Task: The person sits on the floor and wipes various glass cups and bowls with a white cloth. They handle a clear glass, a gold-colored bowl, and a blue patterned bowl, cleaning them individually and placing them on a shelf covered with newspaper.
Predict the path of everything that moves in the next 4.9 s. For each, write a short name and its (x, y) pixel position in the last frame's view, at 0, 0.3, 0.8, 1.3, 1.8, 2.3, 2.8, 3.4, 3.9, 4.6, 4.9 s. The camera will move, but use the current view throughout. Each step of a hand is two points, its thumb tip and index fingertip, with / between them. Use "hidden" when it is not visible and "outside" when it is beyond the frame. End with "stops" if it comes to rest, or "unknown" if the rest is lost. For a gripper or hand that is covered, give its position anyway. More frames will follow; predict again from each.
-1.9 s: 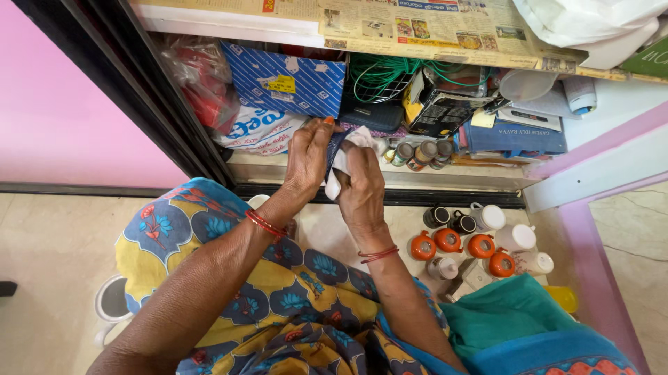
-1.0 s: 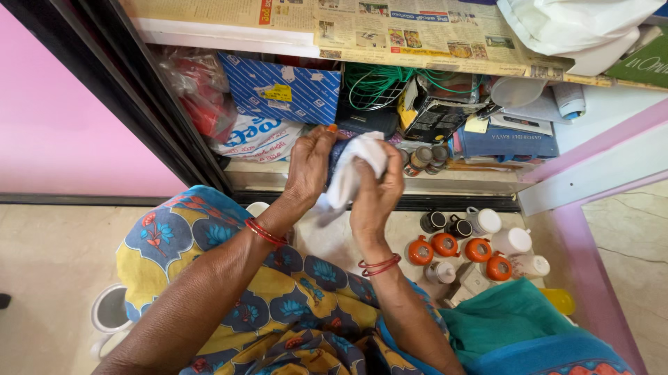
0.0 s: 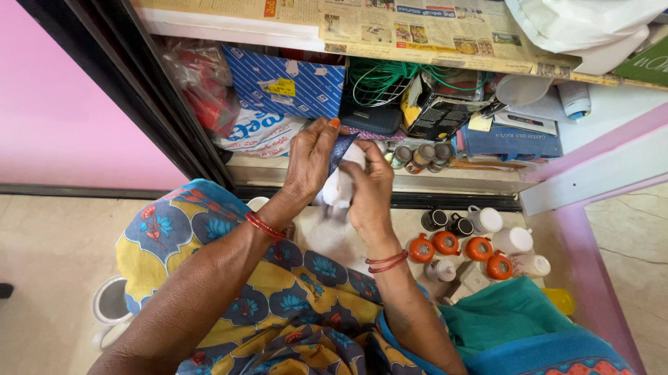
blue patterned glass bowl: (339, 150) (343, 153) (338, 153) (323, 143) (334, 143) (341, 147) (343, 151) (346, 155) (365, 157) (360, 144) (361, 148)
white cloth: (342, 178) (338, 186) (330, 192) (338, 166) (334, 190) (328, 208) (320, 212) (327, 209) (367, 207) (354, 181) (347, 184)
left hand: (333, 121)/(342, 134) (336, 121)/(344, 133) (331, 122)/(338, 134) (314, 117)/(330, 128) (325, 121)/(341, 131) (330, 114)/(344, 130) (334, 122)/(343, 134) (333, 124)/(343, 136) (354, 137)/(364, 142) (352, 142)/(353, 154) (356, 148)/(350, 154)
right hand: (341, 163)/(344, 145) (345, 167)/(344, 145) (337, 168)/(337, 149) (342, 163)/(349, 134) (345, 161)/(335, 146) (362, 149)/(337, 151) (353, 156)/(336, 164) (355, 172)/(349, 163) (406, 154)/(392, 158) (379, 142)/(381, 133) (368, 153)/(374, 131)

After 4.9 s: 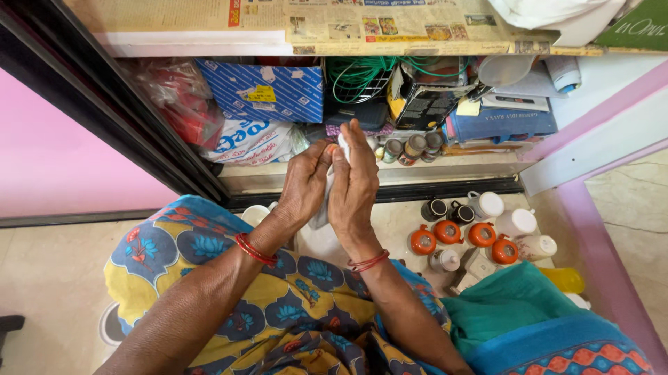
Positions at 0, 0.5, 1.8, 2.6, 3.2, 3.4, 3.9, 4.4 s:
blue patterned glass bowl: (341, 150) (344, 156) (353, 157) (346, 153) (345, 150) (343, 150) (326, 147) (320, 152)
white cloth: (329, 187) (349, 194) (359, 197) (347, 186) (339, 191) (351, 197) (328, 176) (354, 156)
left hand: (335, 150)/(331, 156) (347, 160)/(350, 160) (345, 154)/(353, 160) (338, 150)/(350, 149) (333, 142)/(346, 147) (320, 139)/(337, 138) (314, 137)/(327, 136) (294, 134)/(317, 130)
right hand: (345, 155)/(350, 131) (362, 141)/(358, 137) (381, 136)/(365, 139) (373, 140)/(372, 121) (385, 155)/(369, 146) (385, 149)/(369, 135) (336, 157)/(347, 143) (356, 147)/(388, 122)

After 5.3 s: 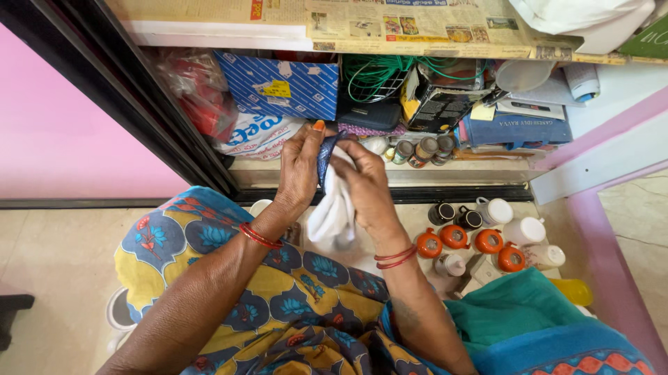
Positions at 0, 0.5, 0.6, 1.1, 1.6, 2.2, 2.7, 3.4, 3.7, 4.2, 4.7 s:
blue patterned glass bowl: (327, 155) (344, 150) (349, 151) (349, 143) (356, 148) (358, 151) (352, 162) (360, 149) (356, 153) (354, 145) (338, 137)
white cloth: (333, 204) (352, 201) (360, 201) (390, 161) (353, 190) (357, 186) (366, 188) (362, 193) (366, 190) (351, 182) (355, 183)
left hand: (317, 125)/(332, 139) (309, 115)/(332, 120) (324, 124)/(335, 130) (337, 131)/(343, 137) (350, 151)/(353, 150) (358, 152)/(360, 152) (355, 153)/(363, 154) (349, 140)/(358, 146) (346, 141)/(351, 148) (341, 137)/(349, 140) (316, 126)/(322, 124)
right hand: (329, 159)/(323, 145) (361, 147)/(353, 143) (372, 146)/(362, 144) (421, 133)/(412, 123) (377, 135)/(369, 122) (378, 136)/(373, 134) (379, 140)/(372, 138) (390, 139)/(380, 134) (386, 135)/(376, 134) (389, 145)/(384, 129) (400, 146)/(385, 141)

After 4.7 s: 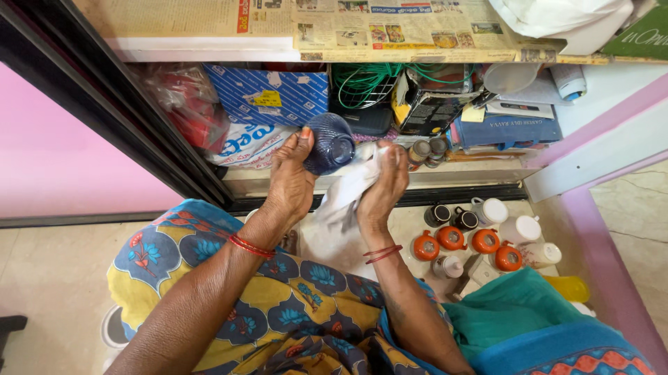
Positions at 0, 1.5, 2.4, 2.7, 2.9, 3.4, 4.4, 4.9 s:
blue patterned glass bowl: (329, 145) (350, 159) (348, 153) (339, 150) (328, 151) (322, 153) (315, 166) (320, 165)
white cloth: (348, 190) (350, 207) (349, 196) (345, 192) (334, 192) (327, 188) (323, 167) (335, 193)
left hand: (307, 135)/(313, 132) (339, 150)/(342, 160) (334, 147)/(323, 122) (345, 152)/(327, 118) (333, 143)/(315, 121) (310, 129)/(320, 129) (305, 136)/(316, 135) (315, 136)/(324, 144)
right hand: (390, 151)/(376, 147) (379, 140)/(361, 137) (379, 140)/(371, 145) (359, 144)/(353, 148) (347, 149)/(347, 148) (324, 163)/(331, 152) (324, 176)/(317, 152) (324, 175)/(317, 156)

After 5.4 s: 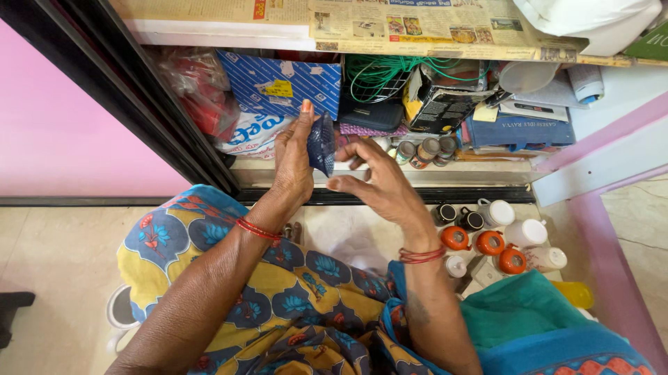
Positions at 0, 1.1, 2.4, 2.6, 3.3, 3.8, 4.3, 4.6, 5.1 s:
blue patterned glass bowl: (322, 145) (359, 133) outside outside outside outside outside stops
left hand: (305, 106)/(322, 121) (369, 156)/(345, 97) outside outside outside outside outside outside outside
right hand: (328, 189)/(337, 164) (365, 153)/(382, 103) (417, 5)/outside outside outside outside outside outside outside

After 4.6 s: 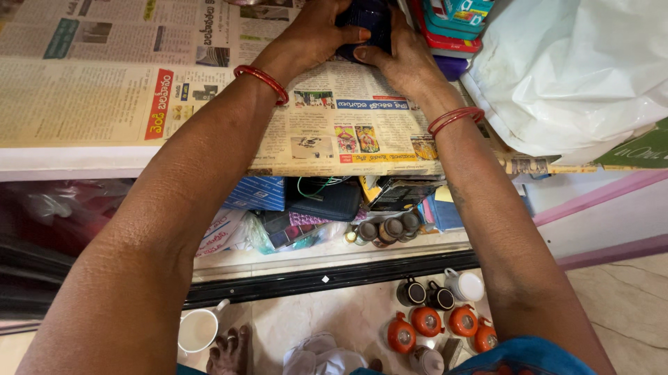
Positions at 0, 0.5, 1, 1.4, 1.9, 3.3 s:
blue patterned glass bowl: (366, 25) (365, 27) (364, 30) (364, 31) (364, 30) (388, 15)
left hand: (367, 38)/(366, 17) (361, 41)/(354, 3) (360, 43)/(362, 16) (359, 44)/(360, 21) (360, 44)/(359, 25) (345, 238)/(348, 141)
right hand: (357, 57)/(377, 5) (356, 59)/(386, 2) (355, 59)/(380, 10) (358, 58)/(382, 10) (362, 58)/(384, 14) (446, 216)/(452, 145)

